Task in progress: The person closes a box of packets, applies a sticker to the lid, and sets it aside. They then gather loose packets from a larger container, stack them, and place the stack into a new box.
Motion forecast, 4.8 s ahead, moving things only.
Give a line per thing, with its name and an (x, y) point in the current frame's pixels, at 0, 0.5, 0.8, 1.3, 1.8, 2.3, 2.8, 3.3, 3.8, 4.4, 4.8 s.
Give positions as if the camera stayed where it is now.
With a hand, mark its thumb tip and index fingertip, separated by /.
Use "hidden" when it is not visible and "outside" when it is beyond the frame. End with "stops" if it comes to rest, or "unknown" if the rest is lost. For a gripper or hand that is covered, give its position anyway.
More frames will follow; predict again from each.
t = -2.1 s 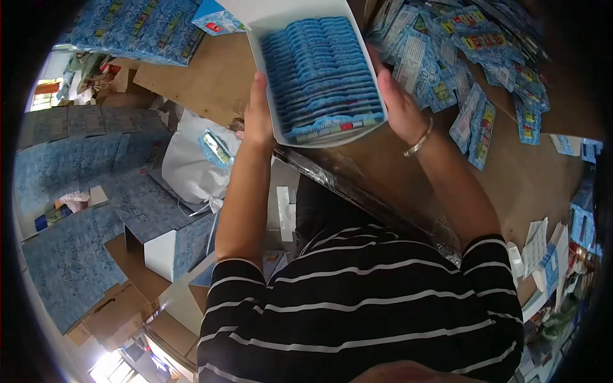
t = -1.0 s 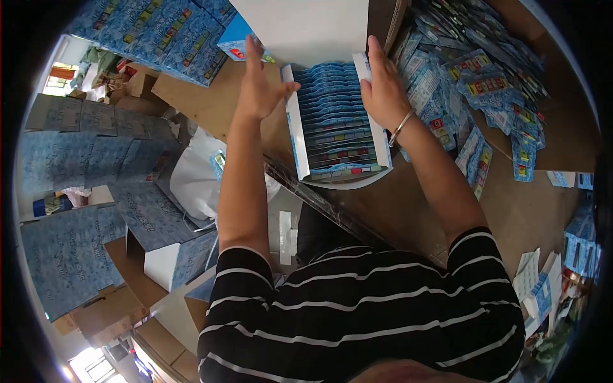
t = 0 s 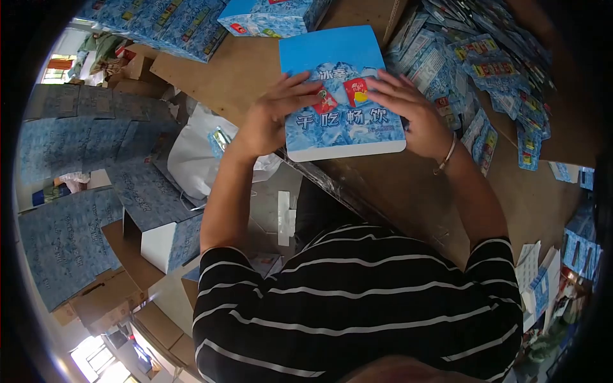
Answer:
blue printed box full of packets: (340, 101) (339, 99) (338, 99) (340, 95) (353, 88) (363, 97) (350, 108) stops
white sticker backing strip: (507, 281) (507, 281) (507, 281) (507, 281) (507, 281) (507, 281) (504, 245) (473, 218) (457, 209) (449, 217) (444, 216)
round clear seal sticker: hidden hidden hidden hidden hidden hidden hidden (449, 205) (428, 200) (422, 208) (418, 204)
left hand: (310, 122)/(323, 93) (323, 147)/(330, 131) (328, 154)/(331, 134) (323, 150)/(330, 130) (387, 158)/(390, 114) (379, 148)/(385, 108) (474, 217)/(494, 184) (451, 192)/(457, 183) (435, 182)/(434, 178) (423, 186)/(423, 179) (410, 197)/(420, 188)
right hand: (381, 121)/(367, 94) (388, 141)/(370, 122) (380, 151)/(370, 124) (379, 147)/(371, 125) (382, 150)/(378, 133) (523, 260)/(534, 256) (514, 247)/(516, 244) (474, 204)/(478, 192) (455, 186)/(454, 179) (439, 189)/(438, 185) (429, 187)/(425, 184)

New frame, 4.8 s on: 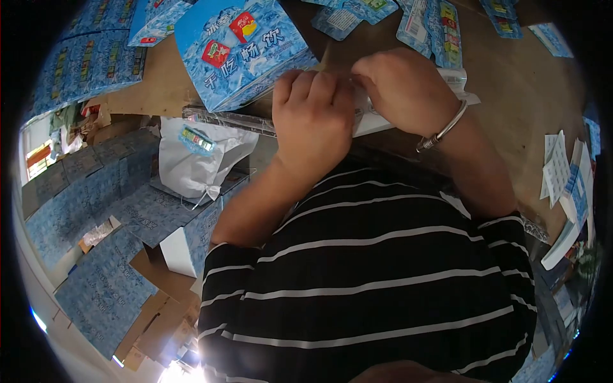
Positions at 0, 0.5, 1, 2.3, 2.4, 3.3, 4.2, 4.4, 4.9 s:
blue printed box full of packets: (244, 50) (241, 45) (240, 44) (240, 47) (240, 48) (245, 47) (237, 49) (229, 38) (134, 30)
white sticker backing strip: (397, 103) (357, 83) (349, 75) (345, 81) (345, 83) hidden (349, 79) (342, 80) (247, 33)
round clear seal sticker: (356, 101) (257, 86) (258, 81) (256, 79) (257, 79) (260, 72) hidden hidden hidden
left hand: (340, 97)/(347, 81) (245, 87)/(239, 79) (253, 86)/(248, 77) (256, 85)/(242, 68) (259, 86)/(246, 76) (259, 73)/(212, 44) (259, 86)/(249, 78) (193, 93)/(183, 86) (122, 79)/(124, 59)
right hand: (366, 77)/(362, 77) (313, 87)/(277, 87) (308, 79)/(275, 80) (306, 79)/(263, 38) (305, 81)/(264, 40) unknown

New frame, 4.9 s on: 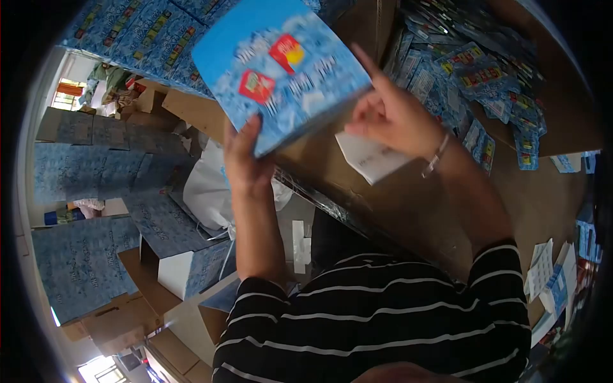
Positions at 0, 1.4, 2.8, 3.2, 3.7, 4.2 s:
blue printed box full of packets: (281, 74) (261, 28) (292, 29) stops
white sticker backing strip: (381, 153) (439, 201) (489, 213) (540, 266) (541, 287) (541, 287)
left hand: (256, 116)/(249, 89) (259, 25)/(259, 46) (350, 119)/(356, 113) (529, 354)/(543, 338) (530, 362)/(541, 352) (542, 279)/(553, 264)
right hand: (352, 130)/(352, 59) (427, 183)/(430, 160) (474, 191)/(479, 169) (544, 251)/(546, 248) (560, 251)/(565, 249) (550, 181)/(553, 177)

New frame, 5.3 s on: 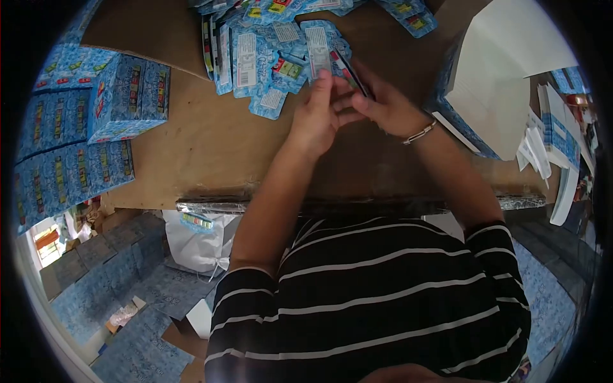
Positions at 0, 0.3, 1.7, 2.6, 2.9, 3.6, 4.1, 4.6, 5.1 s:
stack of blue packets: (335, 65) (368, 91) (303, 111) (279, 111) (259, 144) (255, 138) (267, 144) (260, 166) (292, 128)
left hand: (332, 77)/(342, 82) (368, 89)/(356, 86) (315, 143)/(296, 115) (276, 146)/(263, 127) (239, 164)/(232, 147) (240, 165)/(222, 142) (247, 169)/(236, 148) (241, 191)/(234, 171) (274, 159)/(267, 135)
right hand: (351, 96)/(349, 69) (388, 80)/(370, 69) (321, 114)/(310, 129) (273, 111)/(272, 109) (250, 75)/(234, 69) (238, 107)/(242, 96) (280, 88)/(267, 52) (257, 84)/(222, 90) (302, 122)/(286, 106)

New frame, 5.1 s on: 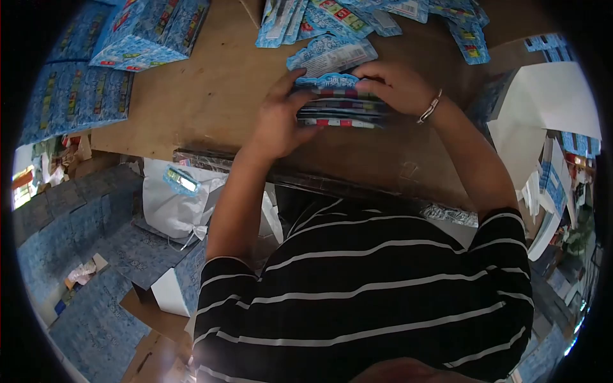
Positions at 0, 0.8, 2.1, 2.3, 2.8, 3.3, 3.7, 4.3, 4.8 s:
open blue box with white interior: (508, 124) (508, 124) (500, 138) (501, 138) (505, 137) (502, 134) (504, 135) (508, 137) (510, 139)
stack of blue packets: (338, 102) (380, 118) (509, 117) (511, 119) (509, 112) (508, 112) (510, 117) (508, 116) (520, 122)
left hand: (317, 127)/(320, 100) (369, 132)/(381, 103) (512, 126)/(521, 119) (516, 127)/(525, 120) (523, 131)/(529, 129) (516, 121)/(522, 115) (516, 125)/(523, 118) (513, 125)/(524, 122) (530, 134)/(550, 136)
right hand: (361, 99)/(348, 77) (492, 168)/(520, 145) (526, 185)/(541, 169) (526, 183)/(540, 168) (527, 181)/(541, 167) (524, 174)/(536, 167) (526, 182)/(538, 166) (528, 177)/(541, 168) (494, 194)/(512, 175)

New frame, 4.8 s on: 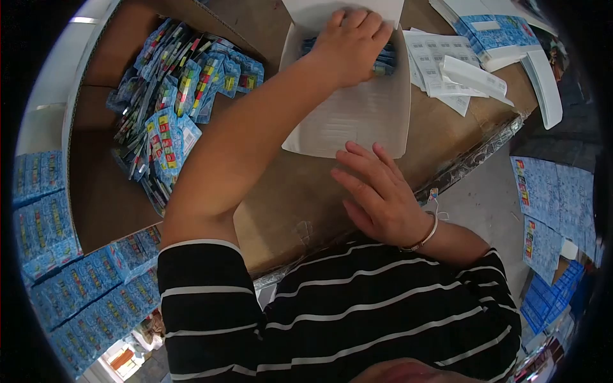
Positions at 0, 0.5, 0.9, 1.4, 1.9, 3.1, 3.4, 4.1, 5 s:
stack of blue packets: hidden (215, 79) (213, 77) (224, 98) (233, 201) (250, 227) (253, 235) (242, 238) (238, 241)
left hand: (366, 55)/(375, 24) (218, 128)/(167, 107) (197, 140)/(158, 134) (188, 137)/(175, 114) (242, 207)/(197, 185) (247, 246)/(229, 232) (250, 252)/(233, 240) (243, 254)/(217, 244) (250, 261)/(213, 239)
right hand: (354, 201)/(337, 175) (252, 203)/(232, 184) (186, 91)/(209, 88) (222, 102)/(232, 112) (239, 215)/(241, 192) (216, 166)/(216, 140) (212, 182)/(188, 171) (247, 223)/(237, 217) (244, 241)/(225, 230)

